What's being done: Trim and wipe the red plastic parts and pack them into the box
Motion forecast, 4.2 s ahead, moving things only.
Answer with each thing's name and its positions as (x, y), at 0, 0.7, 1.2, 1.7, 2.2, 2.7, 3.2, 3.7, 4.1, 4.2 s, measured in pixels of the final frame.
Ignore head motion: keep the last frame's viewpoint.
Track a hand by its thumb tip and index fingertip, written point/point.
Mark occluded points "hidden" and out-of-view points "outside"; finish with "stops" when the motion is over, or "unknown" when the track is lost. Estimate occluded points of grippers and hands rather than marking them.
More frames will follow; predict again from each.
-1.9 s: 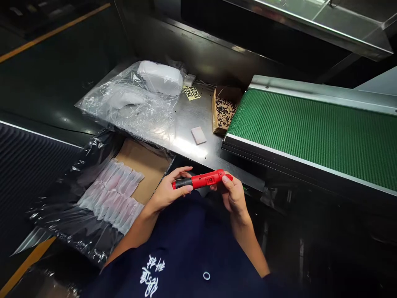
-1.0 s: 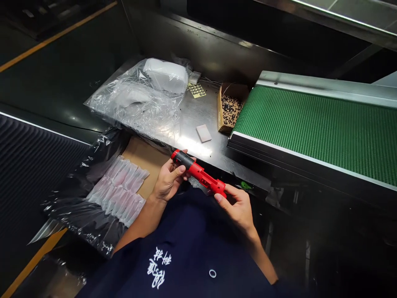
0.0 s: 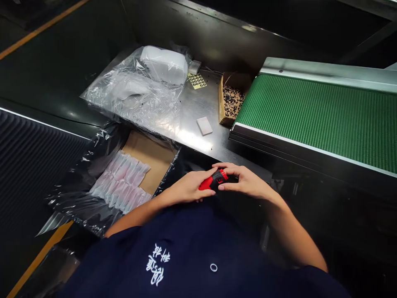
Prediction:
red and black plastic housing: (212, 180) (209, 177) (196, 170) (178, 167) (195, 163) (198, 168) (201, 169) (200, 171) (189, 168) (189, 166)
left hand: (214, 193)/(220, 168) (209, 188)/(217, 169) (200, 179)/(203, 159) (190, 162)/(186, 146) (201, 172)/(203, 149) (201, 176)/(203, 156) (204, 178)/(207, 156) (203, 181)/(207, 159) (198, 158)/(197, 151) (195, 154)/(196, 151)
right hand: (217, 188)/(215, 183) (214, 177)/(215, 181) (211, 158)/(213, 164) (208, 121)/(207, 122) (204, 158)/(207, 164) (207, 166)/(214, 168) (211, 169)/(216, 169) (210, 172)/(218, 173) (212, 168)/(214, 173) (207, 172)/(207, 174)

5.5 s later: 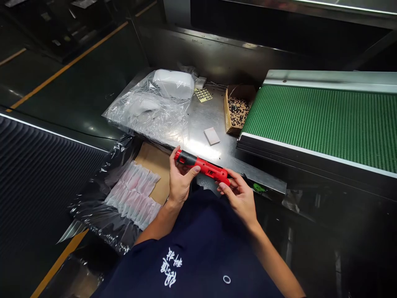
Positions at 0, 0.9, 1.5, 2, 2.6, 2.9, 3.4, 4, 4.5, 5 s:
red and black plastic housing: (203, 167) (184, 184) (189, 183) (187, 178) (174, 173) (171, 168) (200, 177) (212, 202) (212, 204) (232, 204)
small white sponge block: (212, 136) (210, 135) (206, 157) (213, 149) (206, 132) stops
green air blow gun: (259, 188) (259, 188) (259, 188) (259, 188) (259, 188) (259, 188) (262, 192) (253, 238) (253, 241) (270, 199)
left hand: (201, 166)/(179, 148) (188, 191)/(190, 179) (194, 184)/(191, 169) (189, 184)/(186, 168) (179, 180)/(173, 168) (175, 168)/(179, 165) (200, 176)/(203, 176) (215, 199)/(214, 201) (215, 200)/(214, 202) (234, 208)/(234, 206)
right hand: (219, 184)/(222, 171) (205, 140)/(210, 132) (207, 171)/(197, 162) (209, 162)/(201, 154) (201, 137)/(207, 128) (224, 184)/(223, 180) (258, 193)/(258, 189) (251, 239)/(254, 240) (253, 240)/(254, 236) (268, 201)/(261, 190)

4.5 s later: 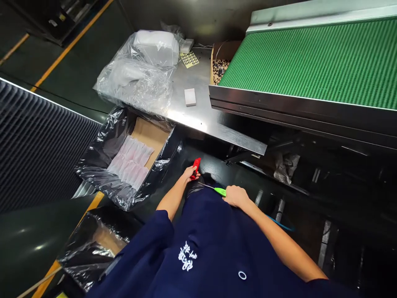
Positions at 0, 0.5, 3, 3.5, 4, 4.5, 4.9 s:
red and black plastic housing: (195, 169) (197, 156) (186, 116) (191, 118) (196, 121) (217, 111) (235, 118)
green air blow gun: (221, 192) (244, 159) (240, 153) stops
white translucent sleeve bag: hidden hidden hidden hidden (160, 95) (188, 123) (194, 121)
left hand: (197, 165)/(197, 167) (198, 159)/(200, 158) unknown
right hand: (225, 195)/(228, 193) (244, 163)/(241, 154) (174, 124)/(181, 130) unknown

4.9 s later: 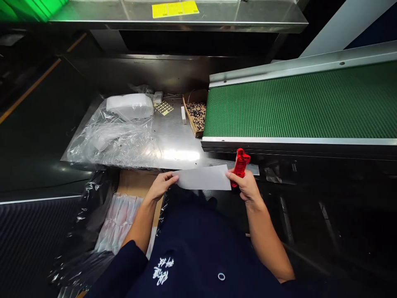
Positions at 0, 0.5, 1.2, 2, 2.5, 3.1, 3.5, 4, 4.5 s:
red and black plastic housing: (239, 168) (235, 169) (219, 170) (211, 179) (212, 183) (213, 198) (217, 197) (221, 186) (218, 189)
white translucent sleeve bag: (202, 178) (197, 180) (204, 168) (204, 164) (209, 171) (213, 187) (216, 199) (219, 189) (216, 191)
left hand: (181, 178)/(180, 182) (174, 173)/(168, 179) (196, 178)/(191, 181) (200, 177)/(204, 173) (204, 185)/(207, 187) (207, 202)/(206, 203) (210, 195)/(209, 194) (215, 197)/(214, 196) (215, 200)/(215, 200)
right hand: (225, 173)/(227, 175) (221, 174)/(225, 178) (208, 175)/(208, 176) (213, 184)/(214, 173) (210, 183)/(207, 176) (219, 200)/(220, 213) (222, 203)/(226, 215) (223, 194)/(228, 207) (220, 194)/(225, 210)

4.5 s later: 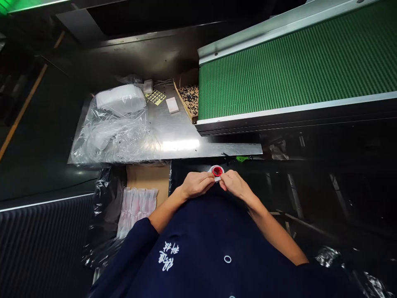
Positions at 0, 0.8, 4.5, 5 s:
red and black plastic housing: (217, 172) (208, 196) hidden hidden
white translucent sleeve bag: (215, 174) (210, 193) hidden hidden
left hand: (214, 183)/(215, 183) (211, 196)/(209, 188) unknown
right hand: (220, 177)/(225, 191) (202, 216)/(209, 217) outside outside

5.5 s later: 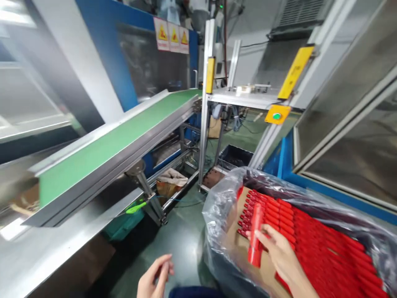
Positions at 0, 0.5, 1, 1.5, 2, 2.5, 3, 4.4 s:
red plastic housing: (256, 234) outside outside outside outside outside (12, 272) outside
right hand: (253, 233)/(251, 235) outside outside outside outside outside outside/(29, 271) outside

